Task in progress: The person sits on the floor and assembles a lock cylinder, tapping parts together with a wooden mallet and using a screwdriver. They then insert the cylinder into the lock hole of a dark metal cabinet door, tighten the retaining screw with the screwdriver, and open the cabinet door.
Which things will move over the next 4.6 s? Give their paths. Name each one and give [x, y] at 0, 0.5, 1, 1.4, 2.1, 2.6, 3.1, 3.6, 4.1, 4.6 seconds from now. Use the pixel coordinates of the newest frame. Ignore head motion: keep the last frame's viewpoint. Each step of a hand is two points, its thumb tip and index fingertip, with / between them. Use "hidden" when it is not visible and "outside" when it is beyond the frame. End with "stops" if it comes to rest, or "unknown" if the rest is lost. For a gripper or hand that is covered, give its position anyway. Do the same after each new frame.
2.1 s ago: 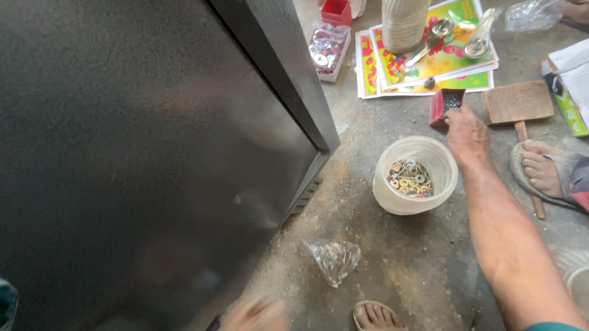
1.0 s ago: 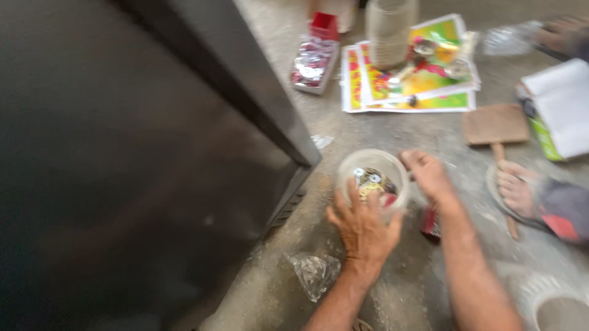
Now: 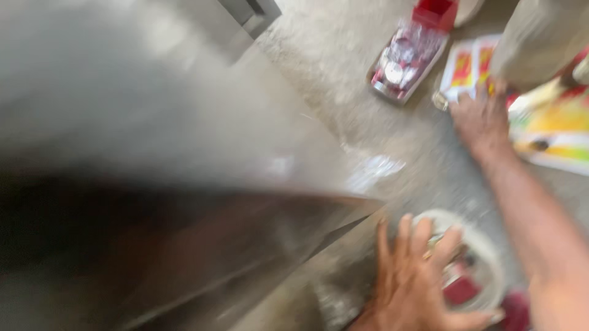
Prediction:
oval chrome keyhole plate: [441, 100] [441, 100] [443, 81] [501, 134] outside [364, 307] [389, 330] [403, 330] outside outside
left hand: [491, 321]/[450, 234] [472, 315]/[436, 233] [470, 316]/[431, 231] [495, 287]/[463, 205] [384, 319]/[397, 302] [372, 293]/[382, 278] [385, 323]/[400, 297] [397, 319]/[411, 292] outside/[446, 296] outside/[450, 314]
right hand: [463, 110]/[458, 107] [446, 107]/[437, 100] [451, 92]/[452, 92] [515, 141]/[504, 142] [415, 317]/[418, 296] outside outside outside outside [569, 262]/[574, 253]

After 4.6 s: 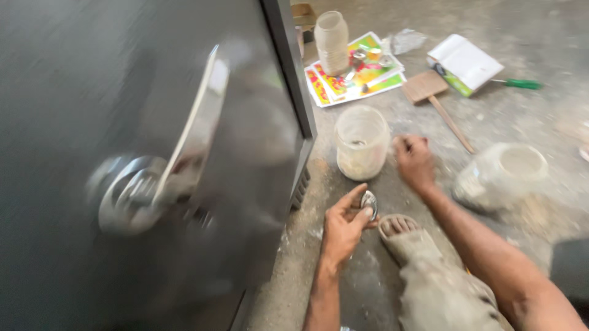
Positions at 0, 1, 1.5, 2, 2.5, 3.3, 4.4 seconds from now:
oval chrome keyhole plate: [369, 205] [321, 130] [318, 131] [315, 131] [340, 125] [356, 132] [313, 181]
wooden mallet: [425, 88] [425, 88] [425, 88] [425, 88] [425, 88] [425, 88] [420, 105]
short green-handled screwdriver: hidden hidden hidden [454, 60] [442, 69] [369, 83] [420, 99]
ribbed translucent plastic jar: [332, 42] [325, 52] [333, 93] stops
white and green cardboard box: [464, 64] [464, 64] [464, 64] [504, 109] [533, 142] hidden hidden
left hand: [369, 212]/[366, 187] [323, 138]/[317, 120] [319, 145]/[317, 128] [316, 137]/[315, 121] [337, 132]/[336, 119] [364, 137]/[353, 127] [326, 183]/[314, 171]
right hand: [396, 142]/[396, 139] [320, 69]/[318, 62] [387, 78]/[393, 60] unknown

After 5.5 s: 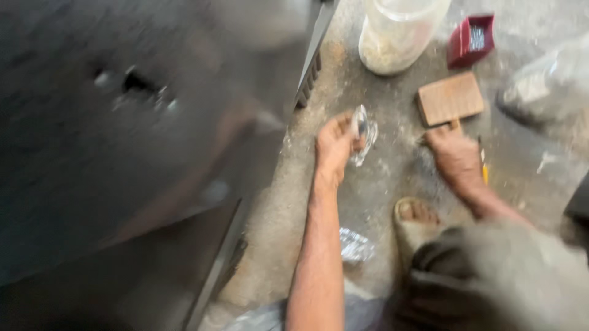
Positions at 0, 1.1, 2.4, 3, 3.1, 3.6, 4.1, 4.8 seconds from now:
oval chrome keyhole plate: [359, 123] [405, 164] [410, 161] [411, 162] [411, 162] [413, 161] stops
short green-handled screwdriver: [425, 140] [478, 146] [463, 131] [454, 130] [454, 131] [456, 132] [451, 133] [447, 132]
left hand: [359, 127]/[359, 117] [402, 167]/[402, 163] [407, 164]/[405, 161] [408, 164]/[407, 160] [408, 164]/[406, 160] [410, 162]/[408, 161] stops
right hand: [435, 145]/[434, 141] [455, 167]/[465, 150] [441, 156]/[453, 141] [437, 154]/[448, 141] stops

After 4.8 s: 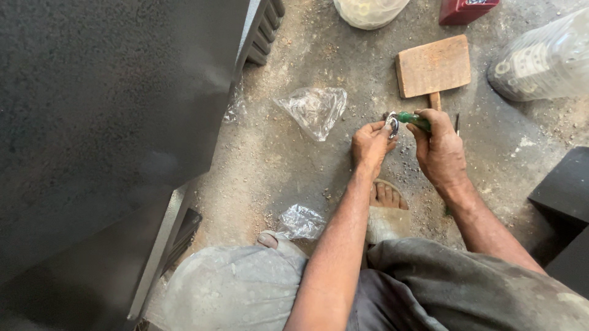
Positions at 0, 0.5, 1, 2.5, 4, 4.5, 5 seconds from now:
wooden mallet: [433, 68] [433, 68] [433, 68] [433, 68] [433, 68] [445, 68] [459, 69]
short green-handled screwdriver: [415, 120] [410, 115] [413, 115] [421, 116] [397, 103] [405, 106] [406, 105]
left hand: [388, 126]/[387, 124] [393, 126]/[390, 125] [395, 126]/[393, 126] [397, 127]/[394, 125] [392, 111]/[403, 90] [398, 113]/[412, 94] [400, 109]/[414, 91]
right hand: [411, 126]/[422, 113] [408, 121]/[418, 110] [411, 120]/[422, 107] [418, 121]/[434, 107] [405, 115]/[419, 89] [446, 128]/[453, 130] [483, 142]/[493, 103]

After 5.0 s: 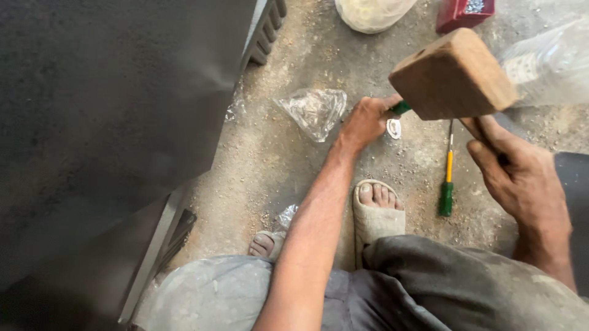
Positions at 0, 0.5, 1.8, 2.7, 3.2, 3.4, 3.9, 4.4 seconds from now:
wooden mallet: [453, 75] [484, 54] [443, 98] stops
short green-handled screwdriver: [399, 109] [404, 107] [391, 83] [379, 107] [379, 111] [377, 111] [378, 112] [384, 114]
left hand: [393, 112]/[407, 95] [395, 112]/[409, 94] [396, 100]/[398, 83] [382, 115]/[381, 102] [381, 117]/[386, 102] [378, 116]/[385, 103] [380, 117]/[384, 103] [381, 119]/[391, 104]
right hand: [474, 145]/[484, 109] [485, 138]/[500, 102] [401, 130]/[405, 118] [389, 130]/[389, 120] stops

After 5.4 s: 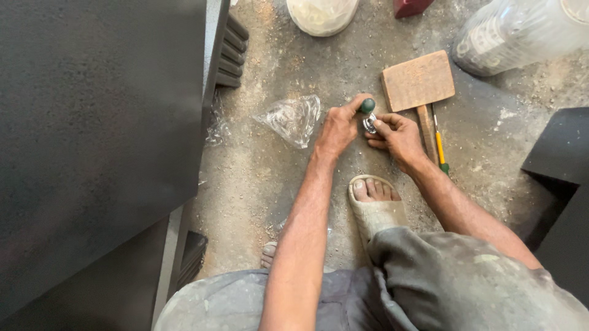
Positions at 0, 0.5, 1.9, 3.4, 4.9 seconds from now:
wooden mallet: [419, 83] [422, 80] [428, 78] [438, 103] [438, 103]
short green-handled screwdriver: [367, 107] [370, 103] [378, 103] [377, 103] [380, 111]
right hand: [376, 121]/[372, 117] [424, 119]/[440, 109] [437, 130]/[446, 116] [383, 118]/[386, 95] [372, 113]/[380, 100]

